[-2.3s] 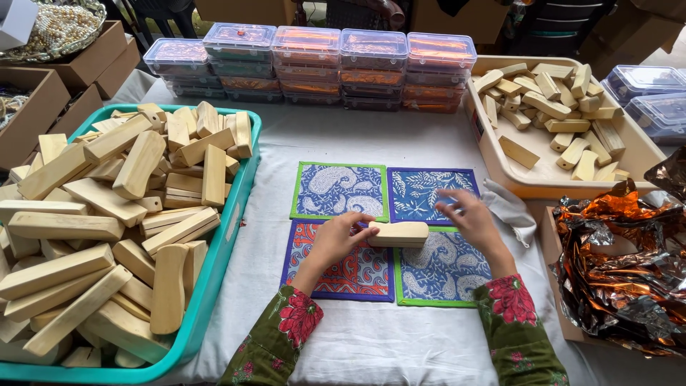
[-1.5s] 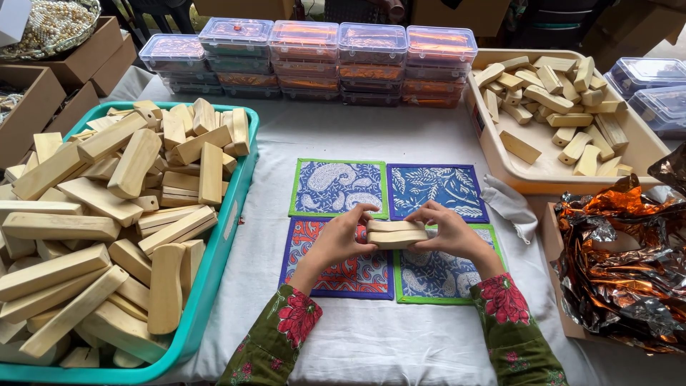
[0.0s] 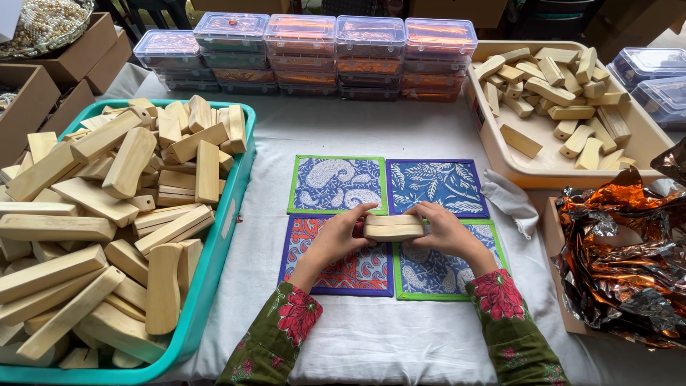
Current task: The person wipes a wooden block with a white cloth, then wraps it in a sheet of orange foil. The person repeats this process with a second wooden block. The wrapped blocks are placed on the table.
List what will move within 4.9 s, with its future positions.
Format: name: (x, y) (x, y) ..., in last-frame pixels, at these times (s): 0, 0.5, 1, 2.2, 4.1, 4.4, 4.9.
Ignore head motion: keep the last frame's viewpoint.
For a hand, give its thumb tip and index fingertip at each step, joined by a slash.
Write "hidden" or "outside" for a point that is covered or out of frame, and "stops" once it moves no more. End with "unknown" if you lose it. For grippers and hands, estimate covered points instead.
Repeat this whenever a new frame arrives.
left hand: (370, 243)/(377, 203) (373, 246)/(378, 203) (372, 246)/(376, 206) (381, 232)/(371, 189) (381, 234)/(372, 193) (382, 231)/(372, 191) (316, 186)/(334, 172)
right hand: (409, 246)/(407, 216) (409, 249)/(408, 219) (407, 249)/(407, 220) (641, 189)/(667, 177) unknown

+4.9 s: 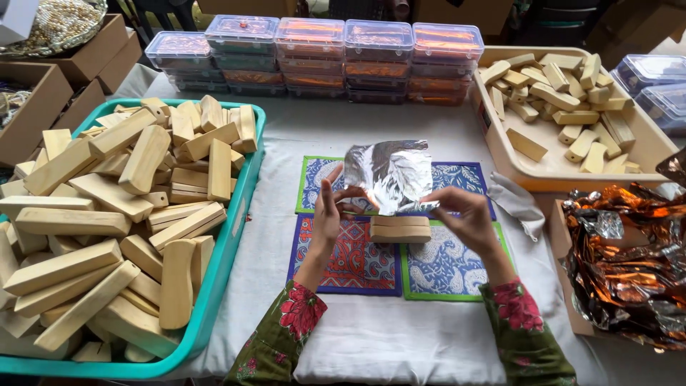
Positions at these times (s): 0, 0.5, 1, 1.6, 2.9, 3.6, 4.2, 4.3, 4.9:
stack of long wooden blocks: (400, 228) (400, 228) (400, 228) (400, 228) (400, 227) (468, 174) (403, 219) (401, 222) (400, 225)
orange and silver foil sheet: (389, 176) (396, 181) (398, 188) (399, 182) (397, 184) (402, 203) stops
left hand: (326, 183)/(343, 170) (365, 202)/(357, 191) (370, 217)/(367, 202) (366, 215)/(369, 204) (363, 205)/(362, 203) (389, 235)/(386, 227) (383, 251)/(365, 183) (383, 250)/(370, 185) (378, 241)/(371, 192)
right hand: (429, 210)/(426, 201) (424, 212)/(426, 205) (429, 210)/(430, 201) (439, 203)/(441, 195) (415, 244)/(412, 208) (466, 193)/(487, 169) (414, 235)/(415, 203) (413, 240)/(409, 209) (411, 244)/(407, 215)

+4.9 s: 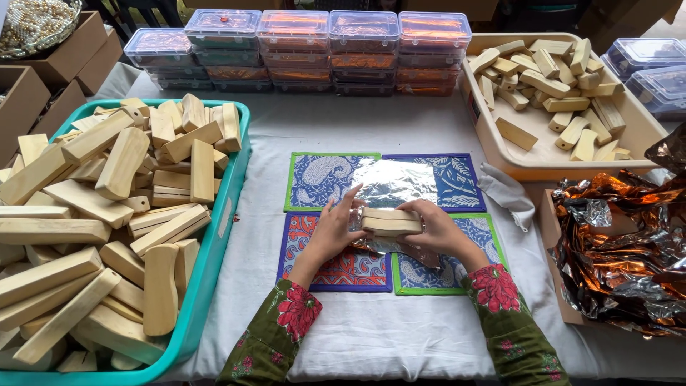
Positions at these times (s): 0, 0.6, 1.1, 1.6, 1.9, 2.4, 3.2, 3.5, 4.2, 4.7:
orange and silver foil sheet: (396, 195) (395, 196) (395, 195) (394, 192) (393, 191) (389, 197) (387, 210) stops
left hand: (371, 237)/(362, 187) (365, 257)/(360, 241) (367, 250)/(357, 239) (373, 228)/(359, 226) (374, 232)/(370, 206) (372, 232)/(374, 218) (374, 225)/(367, 222) (373, 220)/(363, 228) (368, 211)/(361, 208) (389, 240)/(383, 222)
right hand: (404, 239)/(399, 210) (403, 237)/(401, 208) (400, 238)/(402, 208) (404, 260)/(393, 204) (411, 236)/(396, 206) (412, 235)/(399, 210) (408, 227)/(405, 220) (409, 224)/(406, 219) (409, 220)/(407, 221) (409, 216)/(409, 221)

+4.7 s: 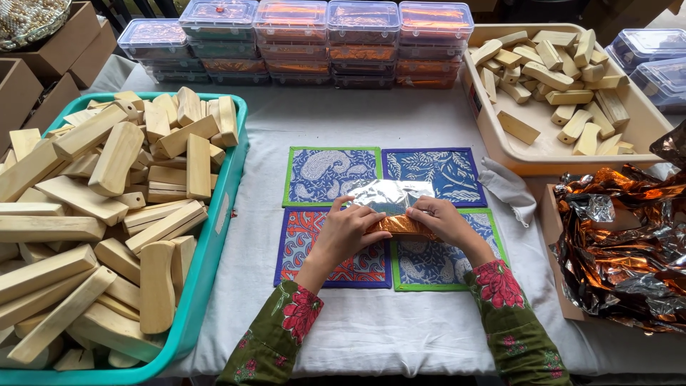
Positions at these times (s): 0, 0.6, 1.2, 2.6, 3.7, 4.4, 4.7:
left hand: (389, 236)/(383, 218) (389, 236)/(383, 216) (383, 240)/(384, 211) (372, 241)/(369, 215) (359, 202)/(355, 188) (372, 212)/(369, 192) (372, 212)/(371, 194)
right hand: (409, 211)/(409, 216) (398, 225)/(404, 218) (398, 228)/(405, 216) (409, 238)/(401, 205) (407, 238)/(404, 202) (412, 206)/(429, 167) (416, 212)/(417, 175)

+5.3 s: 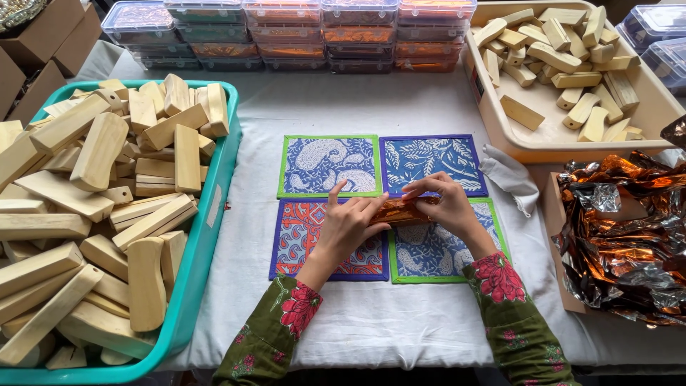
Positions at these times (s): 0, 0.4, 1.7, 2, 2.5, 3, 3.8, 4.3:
orange and silver foil sheet: (397, 210) (398, 208) (396, 217) (395, 216) (394, 217) (388, 213) (367, 192) (308, 147)
left hand: (389, 228)/(385, 197) (387, 221)/(382, 206) (369, 233)/(379, 207) (370, 232)/(378, 207) (370, 230)/(378, 208) (375, 233)/(377, 208) (350, 197)/(346, 191) (288, 149)/(284, 155)
right hand: (418, 203)/(404, 190) (404, 223)/(401, 197) (426, 179)/(429, 171) (424, 194)/(429, 163) (408, 212)/(409, 180) (399, 225)/(398, 197) (416, 191)/(416, 169) (419, 190)/(412, 172)

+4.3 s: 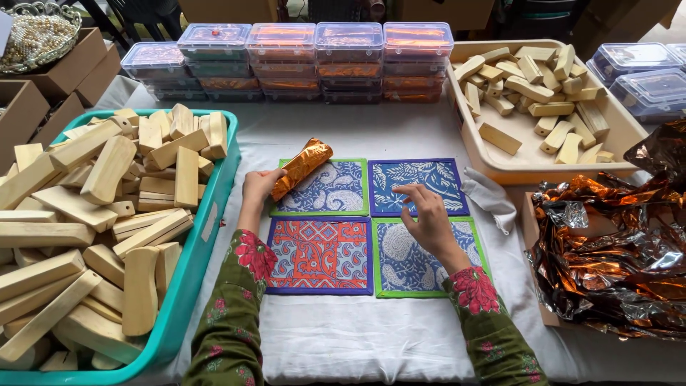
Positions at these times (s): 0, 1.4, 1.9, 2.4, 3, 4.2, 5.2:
white cloth: (490, 198) (485, 186) (419, 192) (377, 229) stops
bunch of short wooden blocks: (563, 143) (563, 143) (563, 143) (563, 143) (563, 143) (563, 143) (553, 127)
left hand: (283, 171)/(280, 177) (386, 244)/(388, 234) (376, 228)/(361, 201) (353, 216)/(333, 190) (375, 247)/(359, 207) (380, 252)/(356, 208) (370, 241)/(345, 204)
right hand: (403, 208)/(395, 191) (465, 197)/(474, 187) (432, 193)/(436, 171) (398, 209)/(405, 178) (367, 249)/(369, 210) (545, 123)/(588, 127) (551, 121)/(592, 108)

